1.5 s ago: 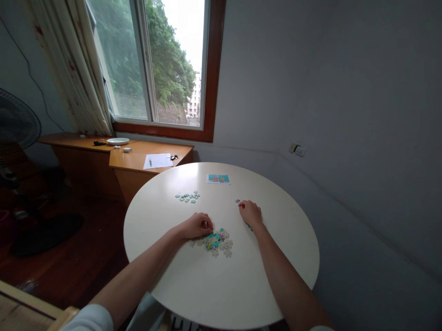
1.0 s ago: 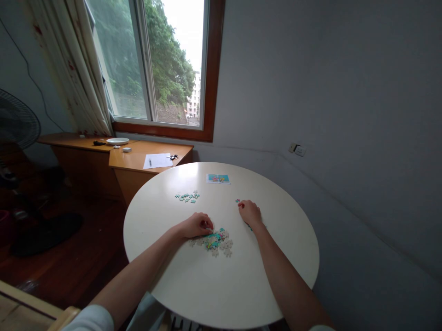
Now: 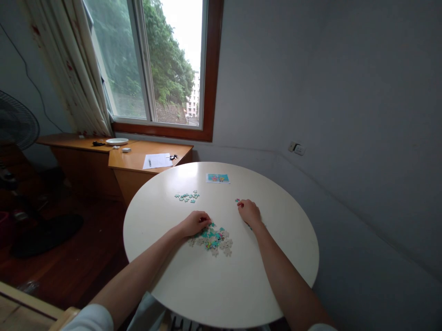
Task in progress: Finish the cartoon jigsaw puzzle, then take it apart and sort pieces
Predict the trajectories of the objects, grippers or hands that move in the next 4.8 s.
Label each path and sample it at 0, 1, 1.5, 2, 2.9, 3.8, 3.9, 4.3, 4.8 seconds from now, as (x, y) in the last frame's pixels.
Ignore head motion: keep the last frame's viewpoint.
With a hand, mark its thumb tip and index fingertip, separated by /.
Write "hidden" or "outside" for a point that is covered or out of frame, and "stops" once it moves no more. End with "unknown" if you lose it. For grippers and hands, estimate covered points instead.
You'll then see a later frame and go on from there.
turquoise jigsaw piece: (211, 224) (204, 208) (195, 205) (185, 204) (184, 205) stops
left hand: (211, 222)/(210, 226) (205, 207)/(203, 212) (196, 202)/(195, 207) (184, 203)/(184, 207) stops
right hand: (242, 206)/(238, 206) (241, 206)/(237, 206) (241, 207)/(237, 206) (241, 207)/(237, 206) (241, 207)/(237, 206) (206, 227)/(204, 225) (201, 236)/(200, 230) (201, 243)/(200, 235) (201, 238)/(201, 236)

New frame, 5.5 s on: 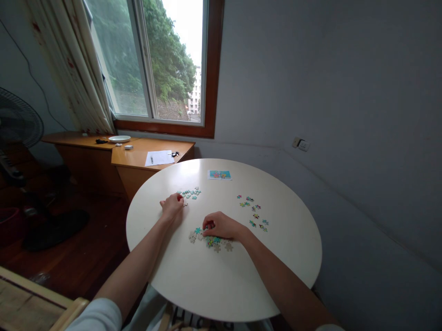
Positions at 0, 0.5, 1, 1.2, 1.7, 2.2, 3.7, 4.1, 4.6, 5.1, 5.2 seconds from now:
turquoise jigsaw piece: (202, 234) (203, 227) (210, 207) (212, 206) (212, 205) (212, 205) (211, 206) (208, 209) stops
left hand: (182, 198)/(184, 201) (186, 202)/(187, 204) (189, 204)/(187, 204) (187, 203)/(188, 204) (185, 201)/(187, 201) (184, 201)/(188, 199) (204, 210)/(202, 211) (209, 214)/(206, 215) (206, 212)/(205, 213) stops
right hand: (202, 237)/(204, 232) (202, 229)/(206, 227) (209, 208)/(212, 209) (211, 206)/(213, 207) (213, 207)/(214, 206) (213, 206)/(214, 205) (214, 206)/(212, 204) (211, 209)/(209, 208) stops

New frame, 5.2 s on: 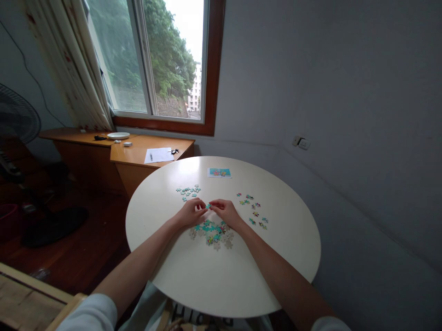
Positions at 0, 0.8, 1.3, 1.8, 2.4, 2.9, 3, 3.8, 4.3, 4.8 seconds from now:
turquoise jigsaw piece: (208, 206) (207, 208) (207, 208) (206, 204) (179, 196) stops
left hand: (206, 209)/(205, 211) (207, 211)/(209, 208) (205, 210)/(208, 207) (204, 207)/(205, 206) (180, 198)/(179, 197) stops
right hand: (210, 207)/(208, 204) (209, 209)/(208, 208) (209, 209)/(207, 209) (210, 211)/(208, 211) (209, 230)/(205, 224) (208, 226)/(204, 222) stops

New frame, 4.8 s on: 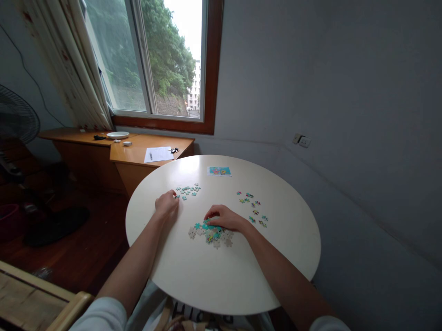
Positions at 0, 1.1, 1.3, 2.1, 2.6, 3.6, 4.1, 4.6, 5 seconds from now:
turquoise patterned jigsaw piece: (206, 222) (206, 222) (206, 221) (209, 218) (208, 211) (208, 209) (208, 209) (206, 207) (192, 195)
left hand: (178, 198)/(176, 195) (184, 194)/(185, 194) (187, 195)/(189, 195) (197, 200)/(199, 201) (201, 205)/(203, 206) (205, 209)/(205, 210) (206, 210)/(205, 210) (203, 205)/(202, 208) (192, 194)/(190, 198)
right hand: (207, 224)/(205, 221) (207, 224)/(206, 221) (207, 225)/(206, 221) (207, 220)/(208, 219) (208, 214)/(208, 213) (210, 209)/(208, 208) (209, 210)/(208, 208) (209, 210)/(207, 208) (206, 221)/(204, 216)

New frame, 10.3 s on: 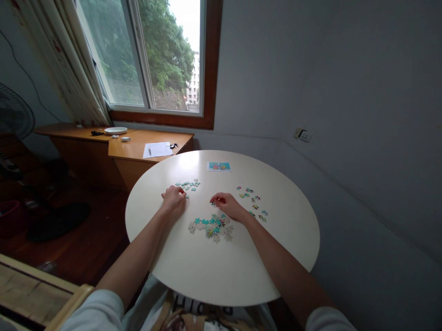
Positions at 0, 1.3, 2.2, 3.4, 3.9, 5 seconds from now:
dark multicolored jigsaw piece: (215, 202) (235, 195) hidden (235, 196) stops
gray-backed jigsaw piece: (200, 226) (200, 226) (200, 226) (198, 224) (198, 218) (197, 216)
right hand: (214, 202)/(210, 203) (238, 195)/(234, 195) (225, 197)/(221, 196) (195, 224)/(198, 219) (198, 219)/(198, 217) (197, 219)/(198, 215)

